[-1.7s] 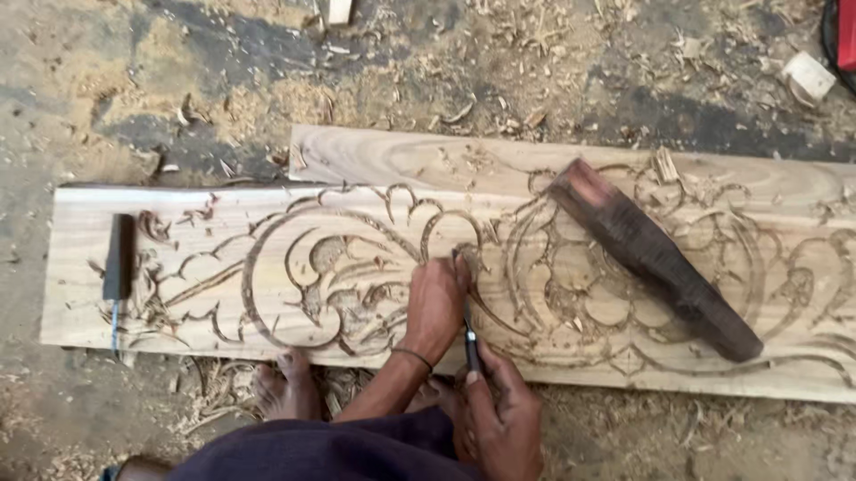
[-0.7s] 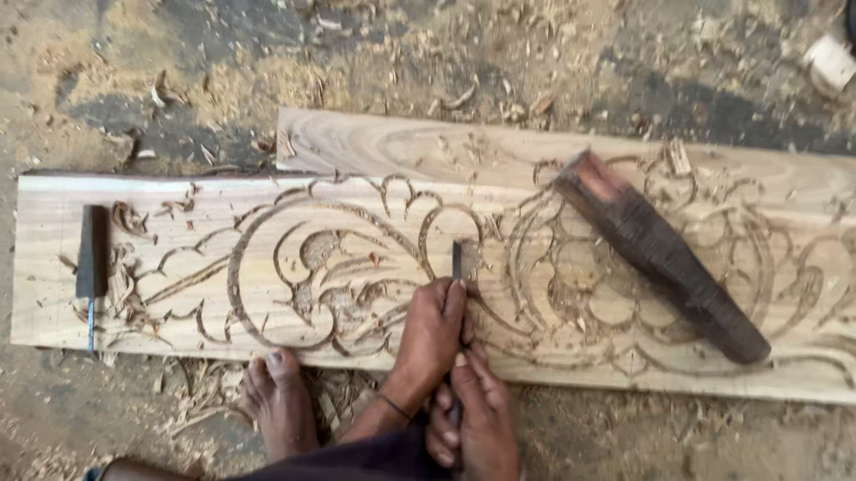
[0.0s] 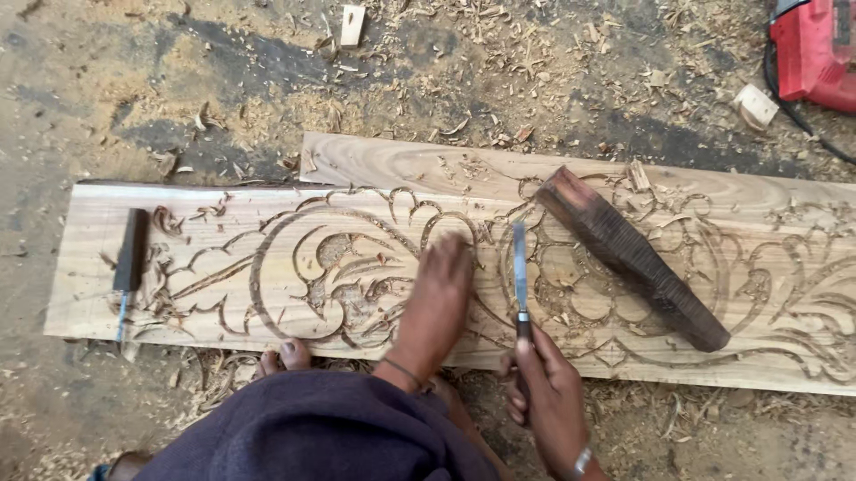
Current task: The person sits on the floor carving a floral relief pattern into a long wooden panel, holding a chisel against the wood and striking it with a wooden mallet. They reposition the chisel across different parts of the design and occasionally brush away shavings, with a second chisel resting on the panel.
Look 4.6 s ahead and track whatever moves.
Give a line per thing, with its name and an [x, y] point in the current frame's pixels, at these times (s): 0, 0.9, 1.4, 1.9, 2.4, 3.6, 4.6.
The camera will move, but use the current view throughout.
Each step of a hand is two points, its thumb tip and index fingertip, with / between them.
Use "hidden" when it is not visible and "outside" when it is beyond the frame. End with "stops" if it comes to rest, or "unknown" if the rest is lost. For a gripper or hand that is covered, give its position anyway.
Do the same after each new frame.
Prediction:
long chisel with dark wooden handle: [523, 321] [531, 340] [528, 346] [535, 336] [538, 322] [557, 301] [565, 249]
left hand: [462, 277]/[474, 245] [495, 302]/[498, 300] [494, 302]/[496, 301] [496, 300]/[498, 297] [534, 326]/[548, 308] [551, 307]/[561, 290] [540, 249]/[555, 236]
right hand: [522, 348]/[518, 316] [549, 374]/[549, 342] [543, 383]/[546, 350] [550, 367]/[551, 330] [553, 351]/[553, 343] [715, 267]/[649, 304] [667, 143]/[625, 205]

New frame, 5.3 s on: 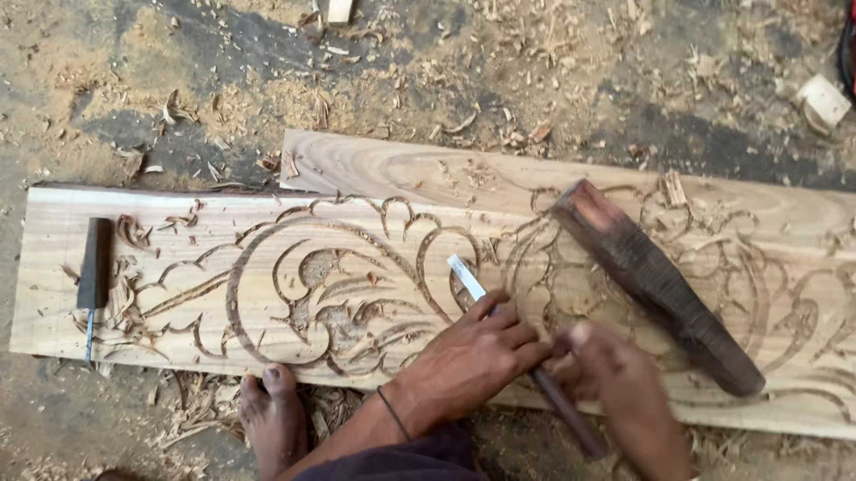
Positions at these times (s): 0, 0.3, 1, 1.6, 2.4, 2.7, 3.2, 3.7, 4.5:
long chisel with dark wooden handle: [527, 358] [490, 379] [480, 374] [474, 364] [446, 346] [442, 347] [430, 339] [418, 333] [432, 325]
dark wooden mallet: [657, 287] [657, 287] [657, 287] [657, 287] [657, 287] [657, 287] [659, 274] [658, 267] [611, 183]
left hand: [520, 351]/[560, 334] [484, 386]/[500, 366] [469, 354]/[483, 346] [470, 341]/[486, 333] [432, 339]/[450, 307] [444, 334]/[454, 304] [459, 320]/[453, 312] [447, 304]/[448, 288] [459, 289]/[459, 274]
right hand: [571, 334]/[561, 337] [497, 405]/[509, 363] [481, 394]/[491, 345] [475, 391]/[484, 342] [444, 365]/[433, 336] [439, 358]/[429, 323] [658, 255]/[691, 223] [632, 259]/[671, 221] [578, 216]/[471, 164]

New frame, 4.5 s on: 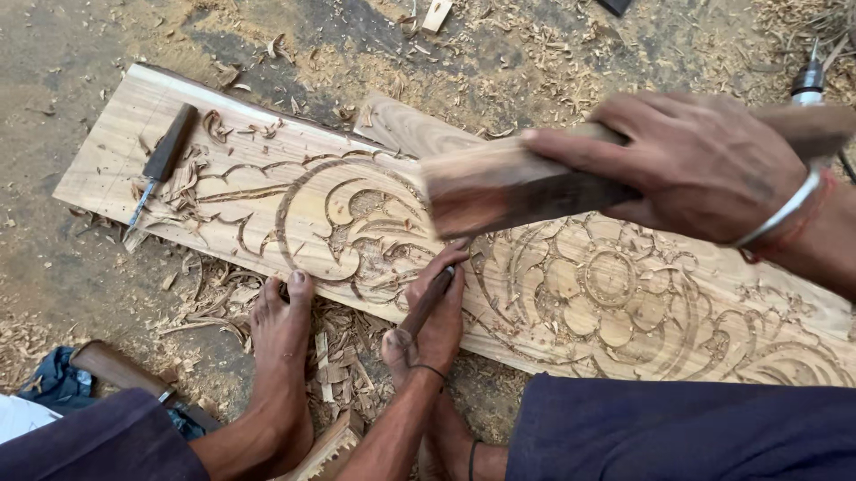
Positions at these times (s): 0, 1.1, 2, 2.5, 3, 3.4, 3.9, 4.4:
long chisel with dark wooden handle: [431, 297] hidden [410, 236] [489, 297] [460, 199] [493, 171] [533, 173] [597, 344]
dark wooden mallet: [635, 163] [537, 147] [555, 117] [594, 109] [652, 379] [632, 373] [630, 331] [632, 340]
left hand: [462, 271]/[465, 258] [453, 255]/[448, 246] [455, 239]/[461, 235] [497, 282]/[504, 271] [480, 228]/[488, 228] [496, 209]/[500, 204] [511, 201]/[522, 197] [526, 249]/[539, 228]
right hand: [591, 206]/[535, 143] [444, 190]/[370, 191] [511, 161]/[466, 65] [578, 154]/[558, 64] [620, 365]/[641, 315] [613, 399]/[648, 361] [627, 312]/[658, 292] [606, 369]/[605, 361]

